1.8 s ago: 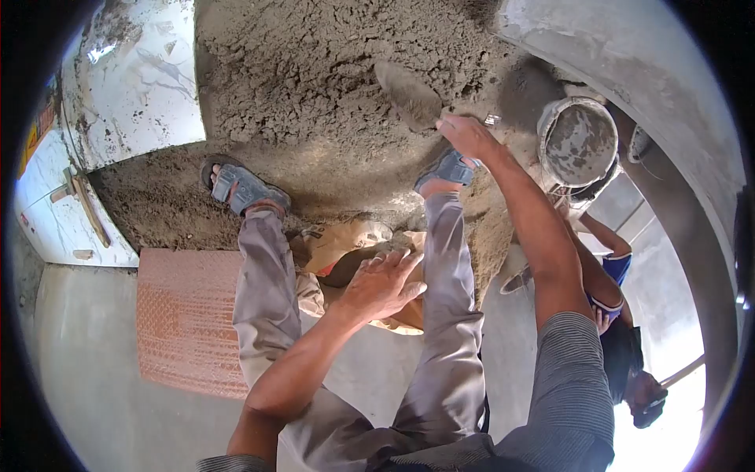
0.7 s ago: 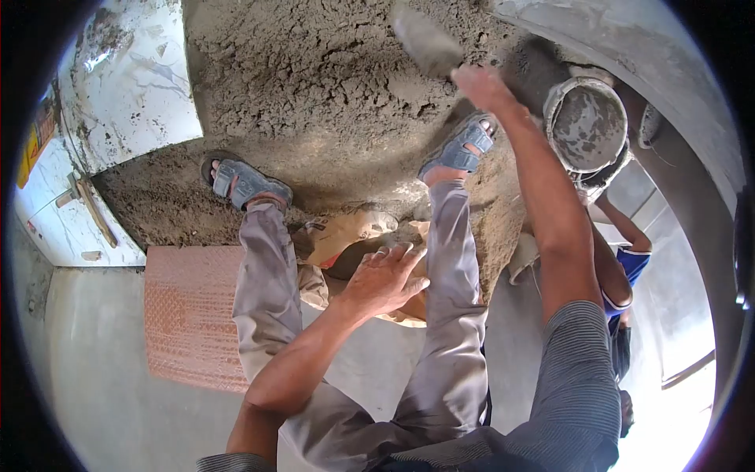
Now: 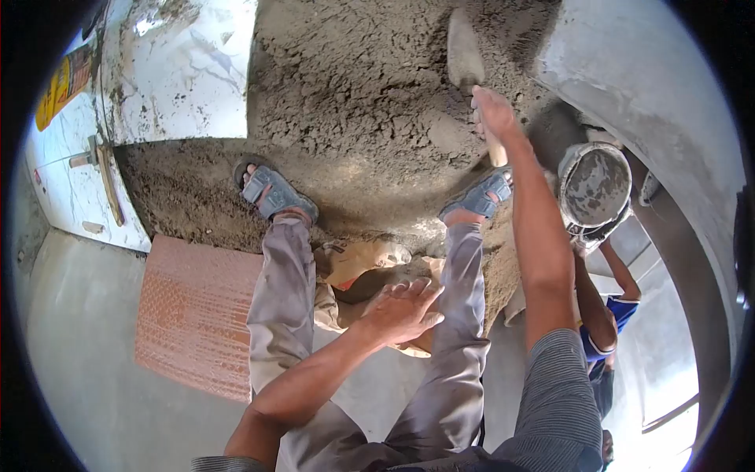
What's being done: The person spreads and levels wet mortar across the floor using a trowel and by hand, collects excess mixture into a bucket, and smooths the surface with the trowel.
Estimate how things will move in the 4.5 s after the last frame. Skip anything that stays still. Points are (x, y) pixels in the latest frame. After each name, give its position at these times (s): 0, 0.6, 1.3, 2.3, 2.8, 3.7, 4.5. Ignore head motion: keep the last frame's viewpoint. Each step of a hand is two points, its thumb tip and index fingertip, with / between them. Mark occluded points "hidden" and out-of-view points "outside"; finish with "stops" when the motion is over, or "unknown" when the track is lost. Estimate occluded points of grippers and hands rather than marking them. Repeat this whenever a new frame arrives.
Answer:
metal trowel with wooden handle: (466, 64) (425, 121) (350, 125) (283, 49) (295, 140) (338, 123) (310, 105)
left hand: (437, 317)/(438, 283) (429, 345)/(430, 314) (421, 355)/(426, 323) (416, 353)/(423, 318) (419, 352)/(424, 318) (428, 351)/(434, 316) (428, 341)/(436, 316)
right hand: (472, 92)/(471, 112) (419, 151)/(414, 151) (363, 144)/(373, 148) (288, 79)/(304, 91) (314, 160)/(332, 159) (370, 102)/(365, 98) (315, 129)/(313, 145)

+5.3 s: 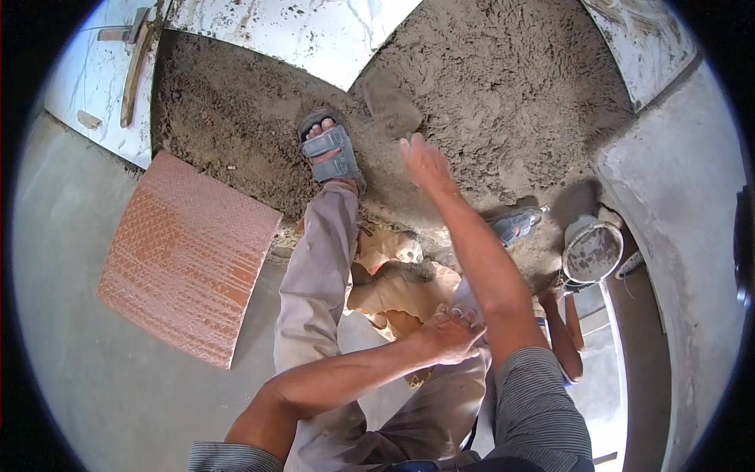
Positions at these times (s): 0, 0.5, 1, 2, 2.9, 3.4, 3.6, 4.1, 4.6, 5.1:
metal trowel with wooden handle: (394, 111) (453, 57) (439, 66) (491, 12) outside (459, 58) (540, 14) outside (551, 45) (482, 167)
left hand: (470, 350)/(475, 325) (473, 350)/(481, 322) (476, 348)/(483, 317) (479, 346)/(486, 313) (477, 346)/(486, 311) (477, 344)/(485, 311) stops
right hand: (405, 138)/(417, 146) (484, 86)/(493, 90) (469, 93)/(480, 96) (538, 34)/(543, 36) outside/(487, 13) (484, 92)/(489, 92) (550, 47)/(554, 51) (546, 20)/(548, 29) (552, 64)/(551, 73) (488, 196)/(494, 196)

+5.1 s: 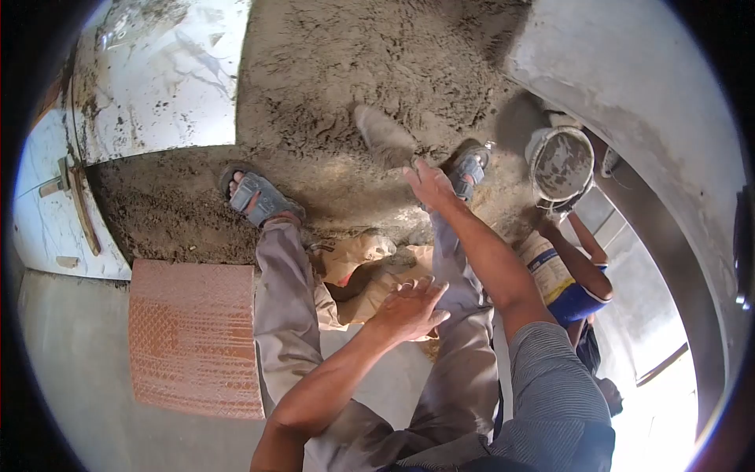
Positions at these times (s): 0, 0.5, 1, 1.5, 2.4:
metal trowel with wooden handle: (389, 140) (473, 95) (499, 121) (507, 119) (507, 119)
left hand: (442, 313)/(441, 282) (445, 307)/(442, 277) (443, 304)/(439, 275) (426, 296)/(419, 269) (348, 440)/(331, 415)
right hand: (407, 164)/(418, 160) (465, 117)/(471, 116) (492, 135)/(482, 141) (481, 182)/(488, 179) (528, 350)/(527, 323)

